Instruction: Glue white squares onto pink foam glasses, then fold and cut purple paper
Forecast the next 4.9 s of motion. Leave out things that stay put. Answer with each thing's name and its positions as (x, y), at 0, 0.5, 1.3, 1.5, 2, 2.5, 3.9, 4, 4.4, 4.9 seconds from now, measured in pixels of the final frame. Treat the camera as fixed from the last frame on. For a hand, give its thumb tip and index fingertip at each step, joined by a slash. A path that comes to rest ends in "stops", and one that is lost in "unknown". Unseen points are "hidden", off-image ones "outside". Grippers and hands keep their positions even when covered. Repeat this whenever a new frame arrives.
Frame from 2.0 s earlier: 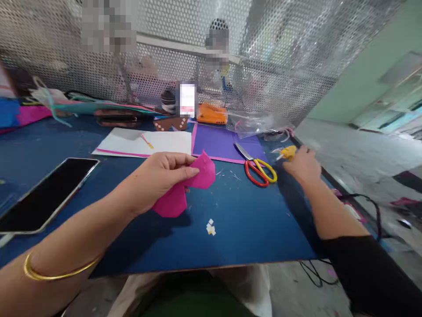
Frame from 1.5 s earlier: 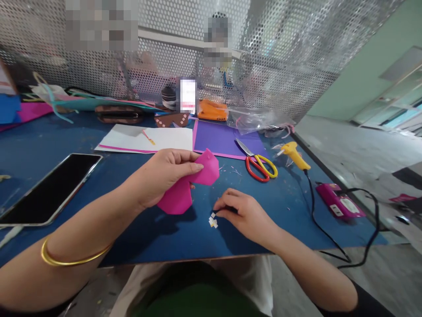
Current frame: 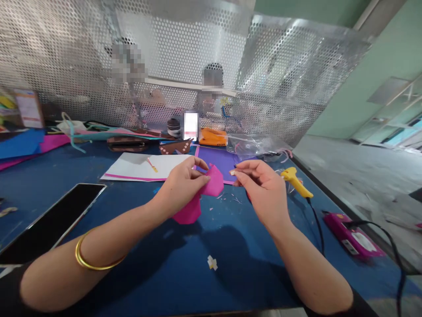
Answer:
pink foam glasses cutout: (198, 194) (203, 197) (205, 202) (205, 203) (205, 199) (205, 200) (206, 206) (206, 206) (205, 208) (204, 211)
small white square: (233, 173) (222, 182) (221, 184) (221, 185) stops
left hand: (213, 176)/(209, 170) (218, 187)/(221, 188) (224, 189)/(223, 190) (223, 188)/(221, 191) (223, 186)/(221, 190) (224, 187)/(223, 191) (224, 190)/(225, 187) (225, 190)/(225, 187) (227, 188)/(225, 189) (226, 188)/(223, 191)
right hand: (235, 172)/(237, 167) (230, 183)/(225, 181) (228, 182)/(224, 183) (228, 183)/(224, 185) (233, 179)/(231, 181) (227, 184)/(226, 187) (231, 184)/(231, 189) stops

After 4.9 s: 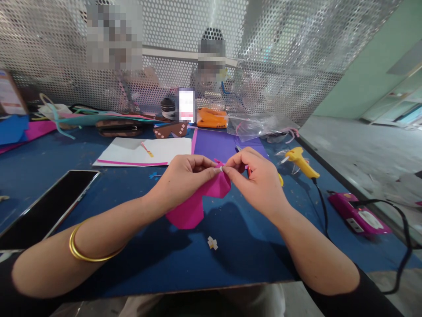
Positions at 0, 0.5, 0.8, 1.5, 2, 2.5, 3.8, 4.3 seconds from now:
pink foam glasses cutout: (200, 195) (199, 195) (200, 195) (200, 194) (202, 195) (202, 189) (204, 178) (204, 179)
small white square: (221, 168) (221, 170) (221, 170) (222, 170) (222, 170) (220, 163) (221, 151) (222, 153)
right hand: (229, 168)/(229, 173) (230, 164)/(231, 163) (223, 170)/(225, 167) (223, 172)/(225, 167) (224, 169)/(225, 167) (225, 168)/(228, 163) (215, 244)/(211, 246) (214, 242)/(212, 246)

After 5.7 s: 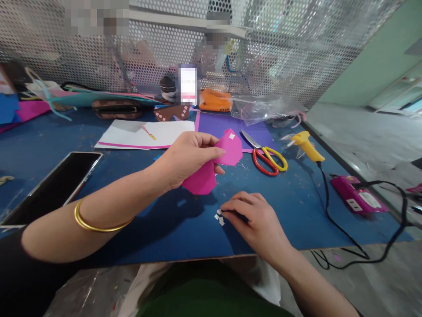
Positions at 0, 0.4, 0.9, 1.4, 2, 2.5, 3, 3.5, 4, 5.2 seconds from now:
pink foam glasses cutout: (213, 162) (213, 163) (212, 163) (213, 164) (214, 165) (213, 164) (214, 166) (213, 170) stops
small white square: hidden hidden hidden hidden hidden (227, 205) (244, 148) (236, 153) (233, 154) (233, 157)
left hand: (225, 153)/(226, 152) (225, 155)/(227, 153) (225, 155)/(227, 154) (227, 155)/(227, 155) (227, 156)/(229, 156) (227, 155)/(228, 155) (232, 151)/(227, 145) (224, 156)/(227, 157) (234, 157)/(233, 159) (234, 156)/(232, 163)
right hand: (226, 209)/(221, 210) (223, 210)/(219, 214) (221, 210)/(219, 214) (223, 212)/(219, 215) (219, 215)/(217, 220) (232, 203)/(231, 209) (246, 150)/(248, 146) (239, 152)/(242, 148) (240, 158)/(237, 155) (238, 158)/(236, 159)

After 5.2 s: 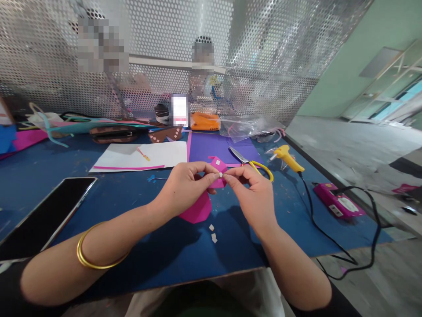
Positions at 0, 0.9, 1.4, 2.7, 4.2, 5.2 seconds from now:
small white square: (218, 162) (219, 165) (221, 167) (221, 169) (222, 173) (222, 170)
left hand: (221, 174)/(220, 180) (224, 178)/(221, 169) (224, 175)/(223, 181) (222, 175)/(221, 182) (226, 182)/(225, 187) (226, 183)/(223, 188)
right hand: (225, 175)/(224, 177) (228, 174)/(226, 178) (228, 176)/(225, 181) (227, 178)/(227, 184) (224, 179)/(229, 172) (230, 173)/(233, 169)

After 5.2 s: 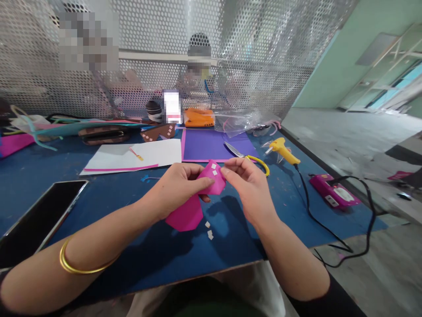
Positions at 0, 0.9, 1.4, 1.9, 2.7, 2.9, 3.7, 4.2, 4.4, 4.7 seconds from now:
pink foam glasses cutout: (198, 195) (192, 185) (193, 185) (193, 183) (195, 184) stops
yellow hot glue gun: (282, 149) (279, 146) (283, 146) (275, 160) (244, 211) stops
small white square: (214, 166) (207, 155) (208, 156) (206, 154) (209, 157) stops
small white square: (215, 173) (208, 162) (209, 163) (208, 161) (211, 163) stops
left hand: (218, 180)/(216, 185) (210, 174)/(206, 176) (209, 174)/(207, 175) (209, 172)/(207, 172) (212, 174)/(209, 177) (213, 174)/(210, 177) stops
right hand: (222, 169)/(226, 165) (282, 159)/(285, 152) (285, 154)/(290, 146) unknown

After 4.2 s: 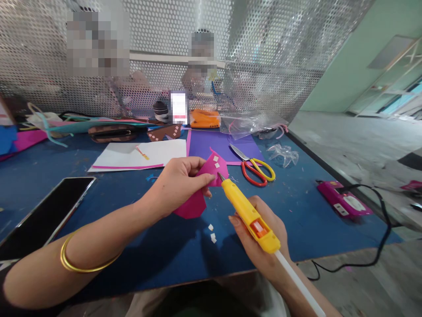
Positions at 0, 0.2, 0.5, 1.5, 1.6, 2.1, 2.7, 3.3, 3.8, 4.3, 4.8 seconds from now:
pink foam glasses cutout: (202, 185) (202, 185) (202, 185) (201, 187) (200, 187) (201, 190) (204, 200) stops
yellow hot glue gun: (250, 217) (250, 217) (250, 217) (259, 199) (248, 200) (231, 209) stops
small white square: (216, 158) (216, 159) (216, 159) (215, 159) (216, 159) (217, 162) (224, 170) stops
small white square: (217, 165) (217, 165) (217, 165) (217, 165) (217, 166) (218, 169) (224, 178) (225, 178) (224, 181) stops
left hand: (220, 176)/(217, 178) (219, 176)/(217, 177) (219, 177)/(218, 177) (219, 171)/(215, 178) (218, 172)/(215, 178) (218, 177)/(217, 180) (226, 185)/(227, 189) (226, 181)/(226, 191) (226, 182)/(226, 191) (227, 183)/(227, 189) (226, 182)/(222, 192)
right hand: (231, 215)/(243, 220) (231, 216)/(244, 221) (231, 215)/(244, 221) (243, 204)/(251, 203) (238, 206)/(249, 206) (239, 219)/(238, 203) (229, 181)/(227, 175) (229, 183)/(226, 178) (231, 183)/(225, 181) (230, 183)/(228, 178) (234, 180)/(240, 170)

